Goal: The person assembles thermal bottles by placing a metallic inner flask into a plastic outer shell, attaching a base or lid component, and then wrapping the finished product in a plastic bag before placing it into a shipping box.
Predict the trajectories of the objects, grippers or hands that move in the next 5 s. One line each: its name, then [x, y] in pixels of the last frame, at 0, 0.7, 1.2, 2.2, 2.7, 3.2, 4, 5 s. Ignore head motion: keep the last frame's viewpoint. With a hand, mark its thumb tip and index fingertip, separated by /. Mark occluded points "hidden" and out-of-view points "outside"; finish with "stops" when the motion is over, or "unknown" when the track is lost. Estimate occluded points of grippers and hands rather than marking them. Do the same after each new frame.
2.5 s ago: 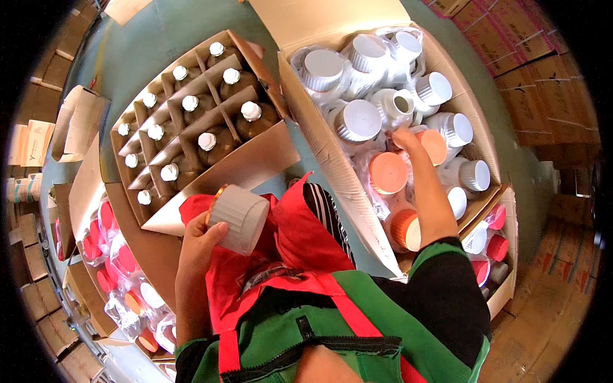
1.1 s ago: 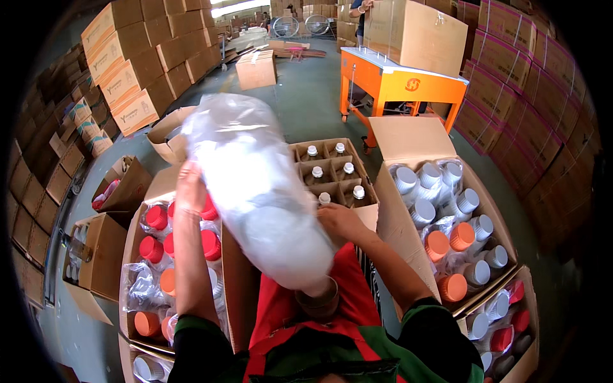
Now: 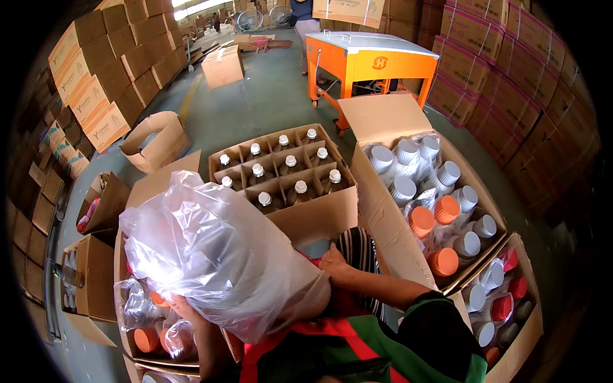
white thermos shell with grey handle: [235, 263] [292, 247] [299, 264] [298, 239] [309, 231] [299, 235] [310, 238] [344, 258]
grey thermos base with black plug: [187, 244] [288, 183] [290, 213] [286, 187] [296, 176] [275, 183] [296, 187] [274, 162]
clear plastic bag: [211, 251] [272, 142] hidden hidden [233, 271] stops
left hand: [170, 285]/[175, 270] [248, 179]/[246, 174] [272, 242]/[277, 236] [256, 169]/[284, 166] [304, 179]/[296, 170] [215, 173]/[256, 162] [186, 210]/[197, 186] [259, 176]/[269, 171]
right hand: [324, 275]/[328, 271] [311, 189]/[298, 183] [299, 255]/[284, 218] [296, 200]/[292, 183] [319, 151]/[303, 160] [333, 170]/[296, 153] [356, 171]/[314, 151] [335, 189]/[340, 176]

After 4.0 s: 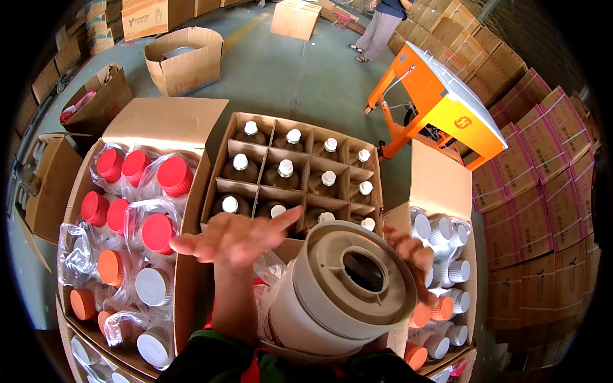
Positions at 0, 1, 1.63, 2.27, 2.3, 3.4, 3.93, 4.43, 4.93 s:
white thermos shell with grey handle: [321, 306] [327, 306] [327, 306] [327, 306] [327, 306] [243, 324] [330, 300] outside outside
grey thermos base with black plug: [357, 278] [323, 183] [275, 175] [66, 48] hidden [86, 269] [384, 11] [413, 67] [309, 193]
silver inner flask: [367, 226] [361, 229] [429, 230] [350, 261] [341, 263] [210, 309] [348, 279] outside [335, 376]
left hand: [176, 244]/[215, 247] [296, 192]/[308, 187] [302, 182]/[324, 178] [146, 14]/outside [136, 15]/outside [152, 263]/[187, 234] [339, 42]/[341, 44] [391, 36]/[369, 27] [277, 187]/[252, 143]
right hand: [434, 303]/[415, 259] [357, 231]/[369, 220] [425, 256]/[459, 227] outside/[442, 249] outside/[435, 256] outside/[134, 341] [355, 244]/[341, 240] outside/[340, 348] outside/[532, 351]

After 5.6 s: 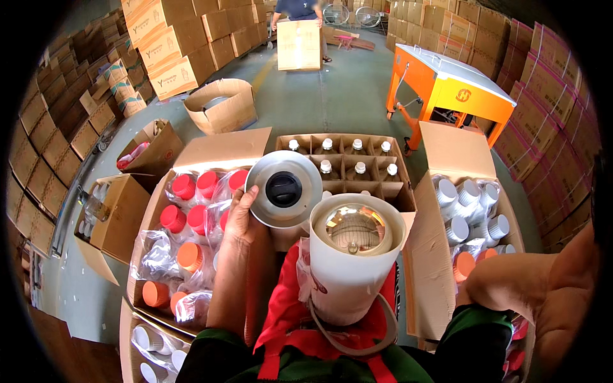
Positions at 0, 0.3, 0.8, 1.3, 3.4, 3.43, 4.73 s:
white thermos shell with grey handle: [351, 263] [351, 263] [351, 263] [351, 263] [345, 266] [345, 268] [362, 275]
grey thermos base with black plug: [284, 189] [283, 206] [292, 155] [321, 142] [354, 215] [352, 213] [367, 224]
left hand: [257, 188]/[256, 180] [255, 205]/[258, 195] [257, 162]/[249, 154] [351, 186]/[296, 151] [331, 229]/[336, 192] [322, 224]/[332, 188] [333, 211]/[344, 210]

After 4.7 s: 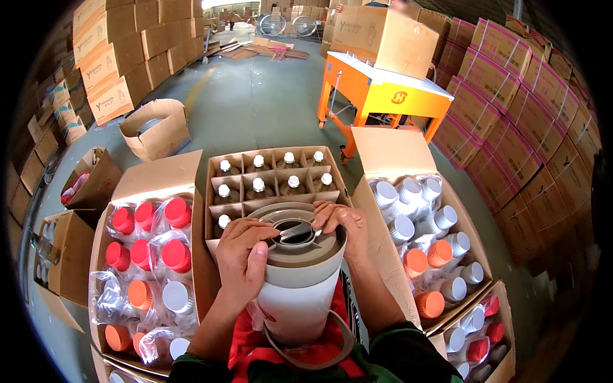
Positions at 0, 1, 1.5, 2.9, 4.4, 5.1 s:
white thermos shell with grey handle: [297, 297] [285, 285] [274, 286] [300, 304] [306, 270] [280, 269]
grey thermos base with black plug: [295, 241] [294, 225] [272, 229] [338, 268] [326, 257] hidden
clear plastic bag: [242, 297] [242, 297] [242, 297] [266, 275] [265, 216] [282, 245]
left hand: [256, 235]/[270, 231] [297, 283]/[290, 206] [249, 245]/[251, 207] [259, 280]/[245, 267] [321, 348]/[338, 328] [257, 286]/[245, 264]
right hand: [336, 214]/[324, 228] [366, 183]/[321, 167] [337, 250]/[296, 236] [346, 270]/[343, 251] [331, 257]/[337, 231] [310, 313]/[313, 269]

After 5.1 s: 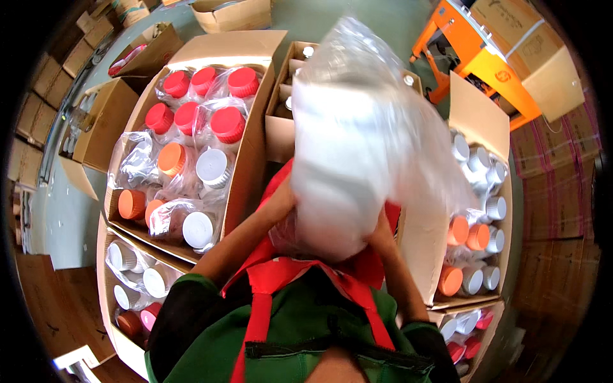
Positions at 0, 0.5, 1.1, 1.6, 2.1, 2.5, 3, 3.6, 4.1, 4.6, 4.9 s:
grey ribbed cup cap: hidden [318, 234] [318, 234] [318, 234] [318, 234] [318, 234] [322, 230] [284, 150] [225, 126] stops
white thermos shell with grey handle: [340, 172] [370, 150] [374, 165] [381, 146] [244, 61] [231, 140] stops
clear plastic bag: [364, 144] [359, 151] [361, 162] [363, 151] [237, 70] [222, 120] stops
bagged red and white thermos: [228, 126] [228, 126] [228, 133] [149, 131] [147, 209] [147, 212] [151, 215] [121, 208] stops
left hand: [315, 178]/[309, 152] [342, 172]/[347, 147] [211, 111]/[213, 106] [39, 157]/[41, 149] [108, 251]/[107, 241] [150, 253]/[146, 242] [180, 173]/[164, 144] [270, 160]/[249, 122] [213, 124]/[196, 111] [193, 137]/[186, 131] [215, 107]/[210, 99]
right hand: [351, 231]/[372, 187] [354, 194]/[358, 176] [366, 198]/[369, 184] [378, 177]/[394, 158] [255, 103]/[253, 93] [201, 220]/[198, 217] [324, 256]/[331, 250] [293, 172]/[285, 156] [348, 189]/[347, 186] [357, 187]/[354, 182] [359, 189]/[356, 186]

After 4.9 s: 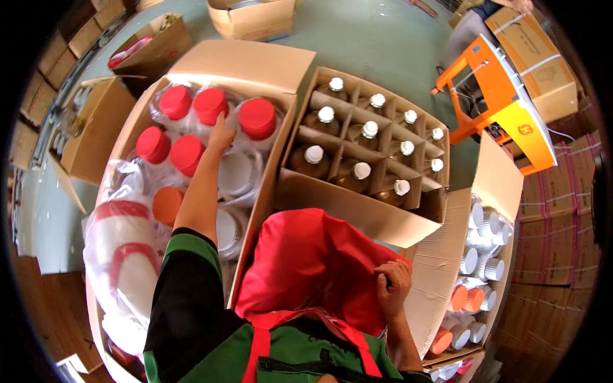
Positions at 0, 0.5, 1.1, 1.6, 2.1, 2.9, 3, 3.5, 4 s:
white thermos shell with red handle: [257, 124] [250, 112] [272, 209] [305, 267] [319, 258] [350, 310] [367, 295] [398, 287] [385, 276]
clear plastic bag: [247, 128] [241, 102] [275, 206] [298, 254] [365, 194] [429, 244] stops
red thermos base with black plug: hidden hidden [202, 162] [279, 197] [340, 217] [407, 249] [424, 248] [480, 274] [432, 216]
left hand: [230, 129]/[226, 118] [200, 65]/[206, 63] [382, 365]/[378, 351] [270, 255]/[251, 207] [532, 163]/[530, 82] [313, 253]/[335, 252] [300, 259]/[329, 258] [369, 242]/[385, 254] [352, 200]/[362, 192]
right hand: [382, 273]/[380, 270] [377, 263]/[377, 261] [388, 248]/[380, 231] [325, 329]/[328, 313] [424, 285]/[415, 248] [451, 290]/[446, 272] [444, 295]/[441, 283] [484, 317]/[494, 288] [439, 212]/[443, 214]

